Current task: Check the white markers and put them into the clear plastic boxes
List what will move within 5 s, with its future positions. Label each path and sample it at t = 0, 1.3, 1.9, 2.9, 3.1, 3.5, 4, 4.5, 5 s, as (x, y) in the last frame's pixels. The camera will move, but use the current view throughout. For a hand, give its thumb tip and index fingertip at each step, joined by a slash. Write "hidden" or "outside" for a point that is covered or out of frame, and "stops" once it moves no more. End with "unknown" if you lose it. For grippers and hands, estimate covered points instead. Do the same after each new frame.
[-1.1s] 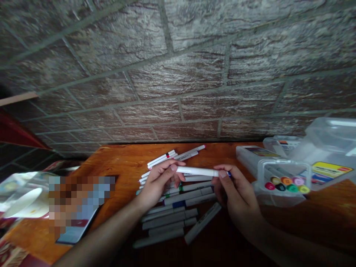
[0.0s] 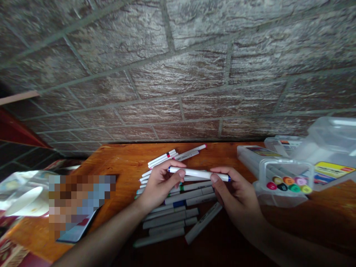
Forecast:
left hand: (186, 170)/(186, 168) (182, 167)/(186, 169) (184, 168)/(185, 168) (174, 161)/(184, 163) (173, 160)/(184, 163) (173, 160)/(184, 163) (179, 162)/(184, 167) (184, 168)/(185, 168) (184, 169)/(185, 168)
right hand: (211, 174)/(210, 173) (214, 170)/(209, 171) (211, 172)/(209, 174) (222, 166)/(212, 168) (222, 166)/(212, 168) (223, 166)/(211, 168) (212, 170)/(210, 171) (209, 172)/(210, 174) (209, 173)/(209, 174)

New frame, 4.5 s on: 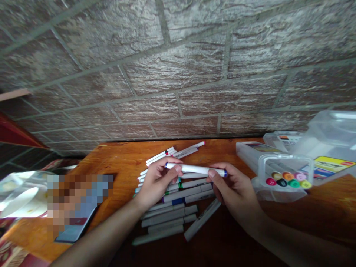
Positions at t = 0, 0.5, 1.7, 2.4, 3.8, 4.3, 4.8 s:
left hand: (182, 166)/(183, 166) (181, 167)/(183, 166) (172, 159)/(182, 161) (172, 159)/(181, 161) (175, 159)/(182, 164) (182, 166)/(184, 167) (185, 169)/(185, 168)
right hand: (208, 170)/(208, 172) (207, 170)/(207, 172) (219, 165)/(210, 167) (220, 165)/(211, 167) (222, 162)/(210, 166) (212, 167)/(209, 169) (210, 169)/(209, 172)

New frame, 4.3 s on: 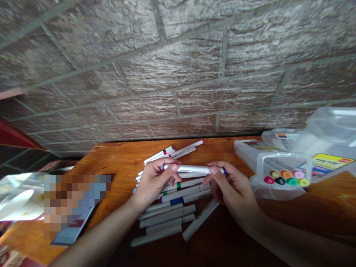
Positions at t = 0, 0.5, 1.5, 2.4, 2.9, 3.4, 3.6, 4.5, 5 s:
left hand: (180, 165)/(182, 166) (183, 168)/(183, 168) (171, 155)/(180, 160) (179, 165)/(181, 163) (179, 165)/(180, 163) (173, 158)/(179, 160) (172, 158)/(180, 160) (168, 157)/(179, 161) (180, 167)/(181, 163)
right hand: (211, 166)/(207, 168) (208, 168)/(207, 171) (219, 163)/(208, 165) (208, 167)/(204, 167) (207, 168)/(204, 171) (212, 166)/(205, 168) (216, 164)/(206, 168) (218, 163)/(207, 168) (207, 169)/(205, 167)

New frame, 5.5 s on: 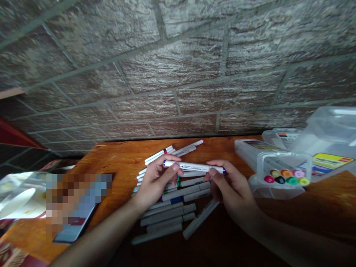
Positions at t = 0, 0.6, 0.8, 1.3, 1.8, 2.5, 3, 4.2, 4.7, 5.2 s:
white marker with blue ends: (194, 167) (193, 166) (193, 167) (194, 168) (194, 167) (195, 168) (195, 168) (186, 169) (185, 173) (183, 175)
left hand: (179, 164)/(181, 161) (172, 159)/(180, 160) (168, 157)/(180, 160) (168, 159)/(183, 162) (173, 169)/(181, 159) (173, 161)/(181, 162) (173, 162)/(180, 161) (169, 166)/(176, 158) (179, 174)/(182, 166) (180, 179)/(180, 171)
right hand: (209, 167)/(206, 165) (216, 164)/(208, 165) (218, 162)/(209, 166) (219, 164)/(210, 165) (212, 176)/(209, 166) (213, 174)/(208, 166) (211, 173)/(208, 167) (203, 180)/(200, 173) (201, 181)/(198, 176) (201, 182)/(199, 177)

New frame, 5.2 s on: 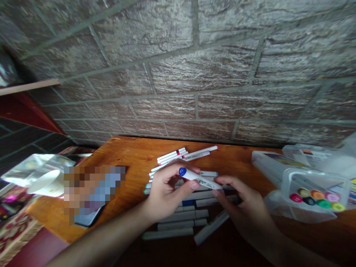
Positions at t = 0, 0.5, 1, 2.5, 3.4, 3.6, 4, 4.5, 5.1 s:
white marker with blue ends: (200, 179) (199, 179) (203, 197) (205, 201) (204, 200) (204, 201) (205, 200) (201, 185) (212, 179)
left hand: (200, 183)/(201, 175) (201, 186)/(205, 176) (200, 200)/(212, 188) (205, 206)/(210, 192) (207, 208)/(211, 193) (209, 209)/(211, 194) (208, 207)/(211, 196) (199, 192)/(197, 186) (204, 184)/(198, 174)
right hand: (216, 189)/(213, 183) (219, 186)/(210, 178) (219, 191)/(213, 179) (214, 204)/(205, 178) (216, 204)/(205, 179) (216, 205)/(204, 179) (216, 203)/(205, 178) (224, 184)/(218, 165) (229, 183)/(229, 176)

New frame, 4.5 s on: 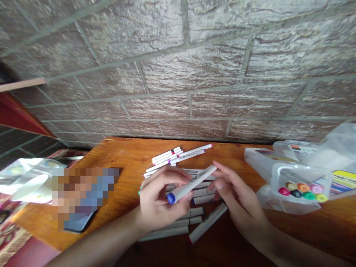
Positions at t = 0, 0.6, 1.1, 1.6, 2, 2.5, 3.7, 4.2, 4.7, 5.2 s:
white marker with blue ends: (194, 183) (205, 177) (208, 194) (202, 194) (199, 193) (198, 192) (204, 192) stops
left hand: (192, 191)/(189, 185) (197, 182)/(191, 172) (198, 190)/(203, 183) (196, 188)/(196, 183) (197, 190)/(194, 184) (196, 190)/(193, 184) (196, 185)/(196, 183) (193, 183)/(195, 181) stops
right hand: (217, 181)/(212, 163) (222, 180)/(222, 173) (214, 208)/(212, 193) (214, 211)/(209, 201) (212, 210)/(206, 202) (211, 208)/(203, 202) (210, 205)/(205, 190) (209, 210)/(210, 193) (213, 206)/(211, 197) (215, 202)/(214, 195)

